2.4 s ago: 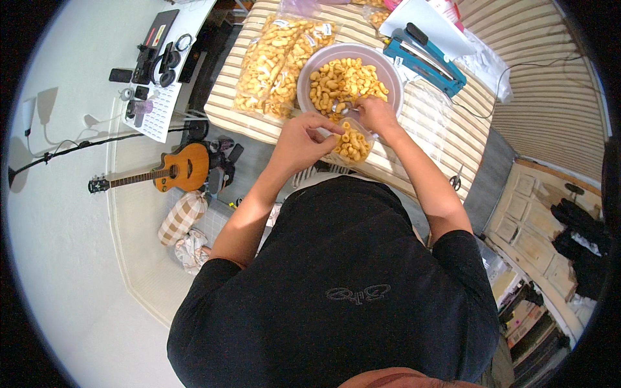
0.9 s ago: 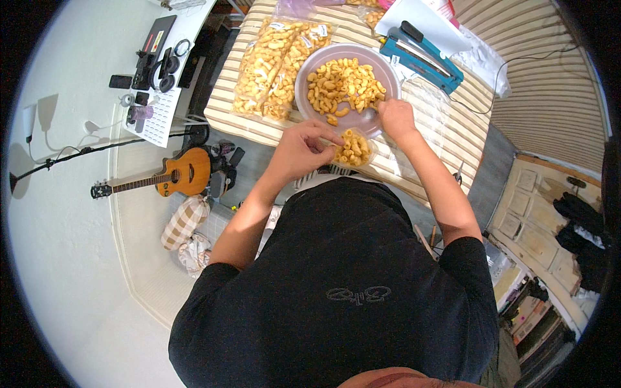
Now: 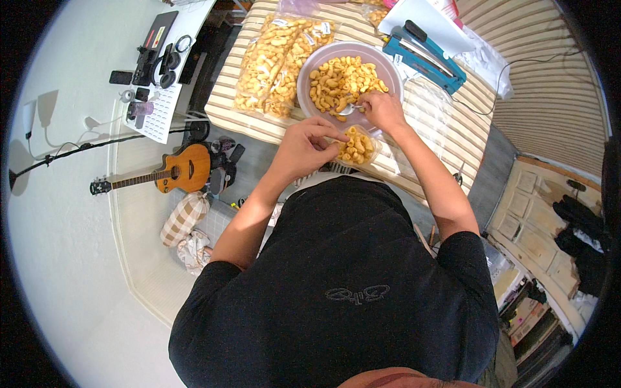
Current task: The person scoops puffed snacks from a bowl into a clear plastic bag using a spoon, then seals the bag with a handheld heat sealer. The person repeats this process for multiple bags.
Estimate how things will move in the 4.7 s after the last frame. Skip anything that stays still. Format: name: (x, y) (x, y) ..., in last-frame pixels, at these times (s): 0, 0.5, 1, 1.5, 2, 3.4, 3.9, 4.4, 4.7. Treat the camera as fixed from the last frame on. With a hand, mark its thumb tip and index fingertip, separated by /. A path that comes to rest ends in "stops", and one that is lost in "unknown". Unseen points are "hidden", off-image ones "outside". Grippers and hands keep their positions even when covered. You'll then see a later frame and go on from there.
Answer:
clear plastic bag of puffed snacks: (356, 146) (357, 145) (357, 144) (374, 154) (388, 153) (393, 146) (395, 137) (390, 138) (388, 141)
metal spoon: (352, 108) (383, 105) (374, 119) (394, 122) (401, 112) hidden hidden (427, 138) (427, 138)
small white paper label: hidden hidden hidden hidden hidden (393, 62) (407, 67) (392, 119) (392, 128)
left hand: (335, 148)/(345, 141) (337, 145)/(346, 137) (340, 143)/(337, 130) (351, 147)/(350, 138) (368, 146)/(370, 135) (378, 142)/(377, 135) (378, 133)/(375, 126) (379, 119)/(378, 111) (379, 115)/(377, 105)
right hand: (368, 106)/(362, 104) (406, 106)/(395, 100) (368, 141)/(382, 129) (396, 152)/(401, 149) (416, 125)/(414, 134) (390, 65)/(397, 67) (405, 67)/(409, 65) (403, 116)/(399, 109) (400, 126)/(396, 118)

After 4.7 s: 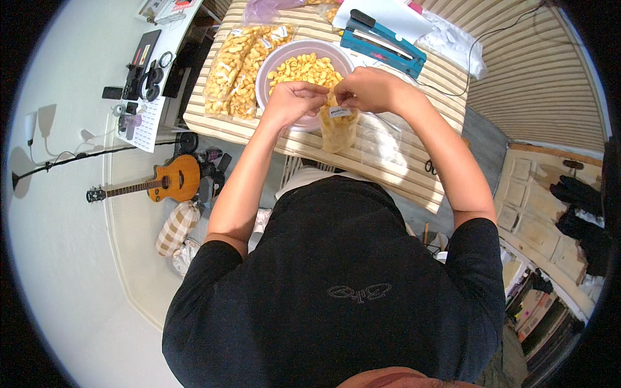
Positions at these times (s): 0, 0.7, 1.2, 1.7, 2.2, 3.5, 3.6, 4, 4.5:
left hand: (326, 101)/(325, 93) (326, 94)/(326, 86) (326, 89)/(325, 83) (326, 91)/(325, 83) (320, 94)/(318, 83) (321, 101)/(318, 97) (321, 100)/(318, 97) (320, 100)/(316, 94) (316, 98)/(313, 92)
right hand: (347, 109)/(344, 102) (348, 117)/(343, 106) (350, 113)/(349, 106) (349, 119)/(347, 111) (351, 96)/(349, 92) (355, 95)/(359, 90) (356, 95)/(360, 90) (353, 93)/(355, 82) (349, 91)/(348, 90)

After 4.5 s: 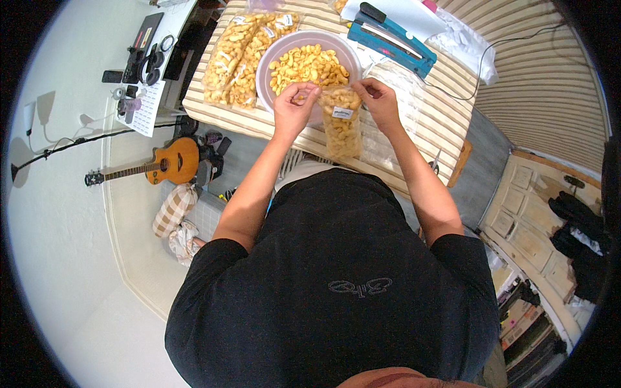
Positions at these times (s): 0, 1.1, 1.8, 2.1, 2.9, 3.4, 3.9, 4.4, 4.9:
clear plastic bag of puffed snacks: (342, 121) (342, 124) (346, 118) (350, 118) (362, 112) (367, 107) (370, 99) (376, 87) (377, 85)
small white paper label: (342, 113) (341, 116) (346, 126) (346, 129) (364, 110) (371, 97) (377, 85) (385, 70) (387, 69)
left hand: (318, 92)/(315, 86) (324, 96)/(325, 93) (325, 103)/(325, 99) (334, 104)/(334, 100) (348, 85)/(347, 83) (352, 71)/(353, 73) (355, 55)/(359, 59) (368, 45)/(368, 49) (374, 43)/(370, 46)
right hand: (353, 87)/(352, 86) (351, 93)/(351, 83) (362, 102)/(364, 99) (377, 117)/(379, 113) (382, 87)/(379, 79) (392, 75)/(388, 72) (393, 67)/(388, 67) (404, 57)/(397, 58) (407, 58)/(400, 57)

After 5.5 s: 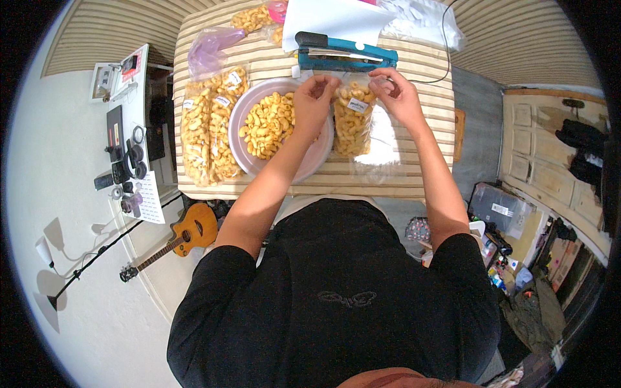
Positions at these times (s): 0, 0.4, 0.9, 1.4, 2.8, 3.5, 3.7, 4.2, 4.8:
clear plastic bag of puffed snacks: (353, 116) (355, 125) (359, 127) (356, 126) (359, 158) (362, 170) (364, 171) (358, 160) (358, 149)
small white paper label: (357, 106) (359, 122) (363, 123) (360, 121) (361, 165) (358, 167) (357, 167) (355, 169) (359, 159)
left hand: (334, 81)/(335, 82) (336, 97)/(337, 93) (339, 99)/(339, 95) (337, 97)/(336, 96) (335, 144)/(332, 139) (366, 169)/(369, 157) (368, 168)/(366, 156) (337, 145)/(328, 142) (336, 146)/(329, 136)
right hand: (371, 87)/(371, 75) (376, 102)/(380, 96) (380, 101)/(386, 96) (370, 103)/(369, 89) (386, 150)/(387, 141) (381, 161)/(382, 151) (383, 163)/(384, 154) (388, 164)/(392, 154) (388, 148)/(392, 140)

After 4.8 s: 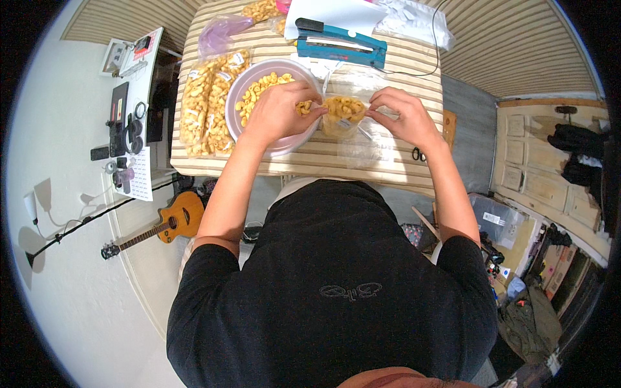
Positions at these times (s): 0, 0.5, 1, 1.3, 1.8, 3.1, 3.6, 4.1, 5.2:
clear plastic bag of puffed snacks: (343, 114) (345, 111) (344, 108) (343, 108) (346, 108) (344, 107) (345, 101) (344, 95) (346, 95)
small white paper label: (343, 124) (345, 120) (345, 118) (346, 117) (347, 120) (348, 109) (347, 92) (348, 82) (350, 82)
left hand: (322, 110)/(317, 102) (320, 98)/(321, 93) (326, 103)/(323, 98) (322, 104)/(319, 97) (327, 112)/(332, 81) (326, 92)/(328, 87) (326, 70)/(326, 69) (332, 61)/(326, 53) (330, 57)/(331, 56)
right hand: (372, 116)/(376, 108) (376, 115)/(380, 107) (369, 114)/(371, 95) (368, 107)/(369, 94) (373, 114)/(375, 107) (361, 90)/(359, 85) (365, 67)/(359, 69) (365, 56)/(357, 59) (364, 61)/(365, 57)

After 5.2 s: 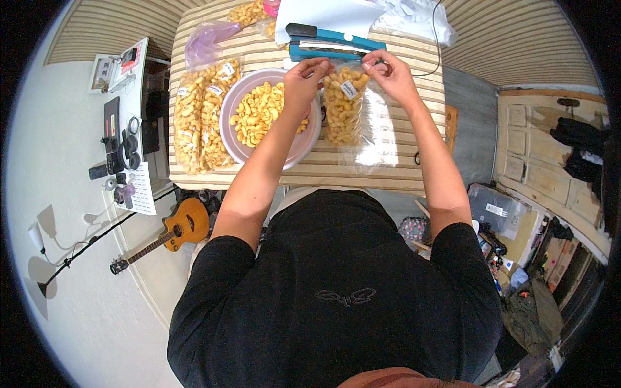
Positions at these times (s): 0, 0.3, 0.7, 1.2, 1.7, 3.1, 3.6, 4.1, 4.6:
clear plastic bag of puffed snacks: (344, 104) (345, 105) (344, 106) (343, 113) (343, 120) (345, 128) (348, 127) (346, 125) (345, 119)
small white paper label: (348, 90) (349, 91) (350, 95) (344, 113) (346, 124) (345, 134) (350, 135) (349, 132) (351, 124)
left hand: (326, 64)/(326, 62) (325, 64)/(326, 62) (327, 66)/(328, 64) (322, 80)/(323, 77) (318, 93)/(324, 88) (320, 113)/(323, 104) (326, 108)/(325, 103) (329, 108)/(325, 101) (325, 102)/(320, 88)
right hand: (363, 67)/(364, 62) (363, 72)/(368, 68) (362, 78)/(367, 72) (364, 100)/(367, 92) (371, 114)/(378, 106) (374, 140)/(382, 127) (376, 127)/(385, 125) (364, 122)/(374, 96) (364, 101)/(366, 99)

